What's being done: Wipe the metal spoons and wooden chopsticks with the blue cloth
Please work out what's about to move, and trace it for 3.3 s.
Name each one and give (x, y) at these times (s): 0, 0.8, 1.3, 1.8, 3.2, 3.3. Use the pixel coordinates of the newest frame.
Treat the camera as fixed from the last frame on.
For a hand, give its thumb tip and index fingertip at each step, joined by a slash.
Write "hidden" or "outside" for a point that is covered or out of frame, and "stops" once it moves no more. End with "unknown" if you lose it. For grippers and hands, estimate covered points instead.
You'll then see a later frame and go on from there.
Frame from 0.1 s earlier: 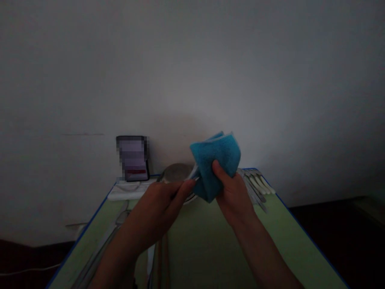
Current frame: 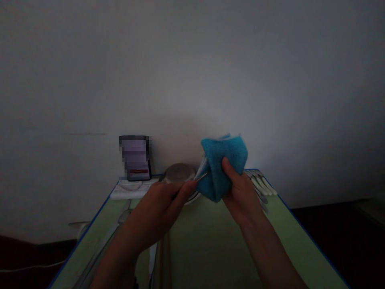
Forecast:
metal spoon: (201, 177) (194, 186) (185, 167) (188, 166) (198, 182) (198, 182)
blue cloth: (221, 165) (236, 160) (223, 168) (216, 181) (227, 181) (227, 182)
left hand: (195, 186)/(180, 210) (178, 189)/(160, 211) (167, 171)/(152, 197) (172, 171)/(161, 196) (178, 187)/(161, 208) (176, 187)/(159, 209)
right hand: (222, 158)/(214, 158) (237, 158)/(226, 157) (220, 176)/(219, 180) (220, 183)/(214, 183) (232, 158)/(227, 156) (232, 158)/(224, 156)

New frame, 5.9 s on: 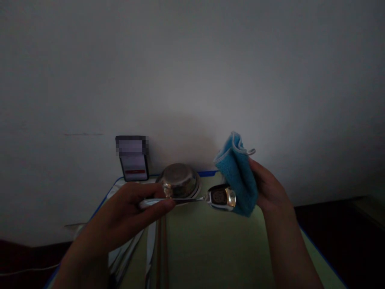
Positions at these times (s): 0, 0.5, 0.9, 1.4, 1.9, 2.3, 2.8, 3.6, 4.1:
metal spoon: hidden (190, 196) (185, 187) (184, 188) (183, 202) (186, 207) (184, 199) (182, 189) (179, 186)
blue cloth: (238, 173) (236, 163) (209, 178) (226, 165) (233, 171) (228, 180) (224, 192) (230, 183) (234, 182)
right hand: (245, 157)/(237, 160) (247, 158)/(233, 152) (210, 193)/(207, 166) (230, 160)/(223, 158) (237, 164)/(232, 158) (226, 172)/(225, 168) (218, 182)/(223, 184) (232, 167)/(233, 166) (242, 164)/(239, 161)

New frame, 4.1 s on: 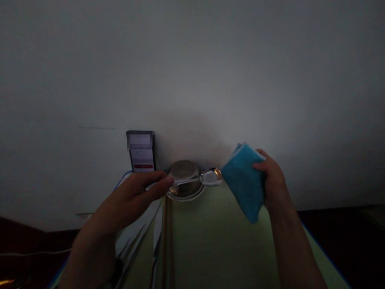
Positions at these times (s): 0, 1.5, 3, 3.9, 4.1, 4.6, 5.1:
metal spoon: (191, 181) (220, 162) (213, 164) (220, 174) (221, 171) (216, 172) (218, 173)
blue cloth: (245, 180) (226, 159) (245, 168) (225, 169) (227, 169) (223, 169) (221, 169)
left hand: (176, 182)/(172, 195) (213, 183)/(212, 195) (207, 179)/(203, 192) (212, 194)/(209, 206) (211, 193)/(209, 205) (207, 197)/(206, 206) (209, 204)/(207, 214)
right hand: (254, 162)/(251, 159) (236, 157)/(236, 155) (272, 153)/(255, 150) (232, 155)/(228, 153) (236, 160)/(232, 152) (228, 164)/(226, 161) (236, 153)/(226, 157)

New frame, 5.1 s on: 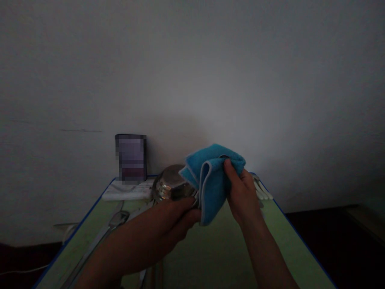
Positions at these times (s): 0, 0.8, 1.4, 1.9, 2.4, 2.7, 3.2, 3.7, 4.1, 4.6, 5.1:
metal spoon: (209, 181) (216, 185) (218, 188) (211, 193) (213, 187) (212, 184) (217, 189) (212, 208) (203, 204) (210, 210) (212, 219)
blue cloth: (212, 177) (219, 175) (215, 183) (210, 180) (205, 186) (203, 188) (213, 185) (206, 225) (213, 229) (235, 239) (230, 241)
left hand: (200, 215)/(198, 224) (202, 226)/(197, 238) (202, 225)/(204, 229) (191, 229)/(188, 235) (195, 229)/(192, 236) (196, 219)/(196, 224) (192, 219)/(188, 229) (189, 198)/(191, 193) (174, 185)/(169, 192) (180, 220)/(185, 187) (188, 236)/(193, 198)
right hand: (227, 161)/(218, 164) (230, 161)/(226, 160) (224, 165)/(223, 180) (228, 164)/(225, 179) (219, 166)/(216, 178) (215, 168)/(209, 180) (224, 165)/(214, 170) (195, 203)/(194, 207) (199, 208)/(206, 218) (217, 221)/(227, 225) (211, 228)/(218, 229)

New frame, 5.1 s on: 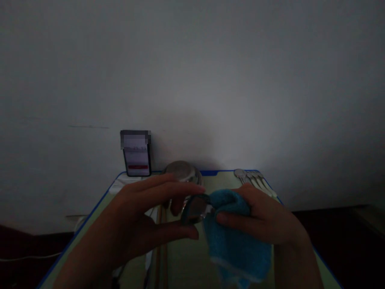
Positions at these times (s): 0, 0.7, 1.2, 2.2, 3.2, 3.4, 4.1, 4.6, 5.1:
blue cloth: (238, 238) (236, 237) (236, 236) (226, 230) (225, 230) (226, 230) (226, 230) (226, 230) (229, 231)
left hand: (194, 231)/(200, 193) (201, 235)/(204, 194) (197, 235)/(202, 194) (195, 225)/(200, 190) (198, 222)/(201, 186) (193, 225)/(197, 186) (190, 221)/(198, 185) stops
right hand: (218, 223)/(225, 225) (217, 225)/(225, 224) (218, 223)/(223, 224) (211, 223)/(209, 206) (209, 215)/(214, 216) (214, 215)/(216, 214) (211, 213)/(218, 216) (211, 214)/(219, 217) (216, 214)/(220, 215)

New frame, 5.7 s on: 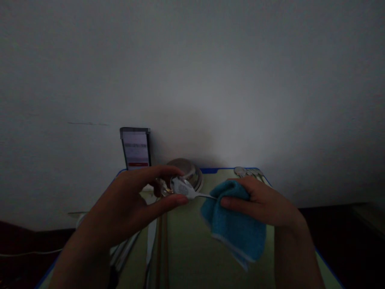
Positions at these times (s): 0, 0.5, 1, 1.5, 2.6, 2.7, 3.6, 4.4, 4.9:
metal spoon: (209, 197) (214, 202) (216, 199) (208, 196) (214, 192) (214, 193) (212, 196) (216, 214) (211, 221)
blue cloth: (236, 222) (232, 222) (231, 220) (236, 220) (233, 213) (233, 214) (242, 222) (242, 241) (241, 255)
left hand: (184, 196)/(181, 174) (191, 204)/(188, 182) (194, 209)/(196, 180) (179, 206)/(178, 178) (185, 211)/(189, 182) (184, 209)/(189, 183) (180, 204)/(186, 180) (211, 218)/(206, 213) (204, 205)/(195, 215)
right hand: (222, 205)/(223, 205) (217, 206)/(218, 205) (216, 204)/(217, 204) (222, 206)/(219, 202) (220, 204)/(217, 197) (220, 205)/(219, 199) (225, 201)/(232, 207) (233, 223)/(234, 228) (236, 238)/(227, 216)

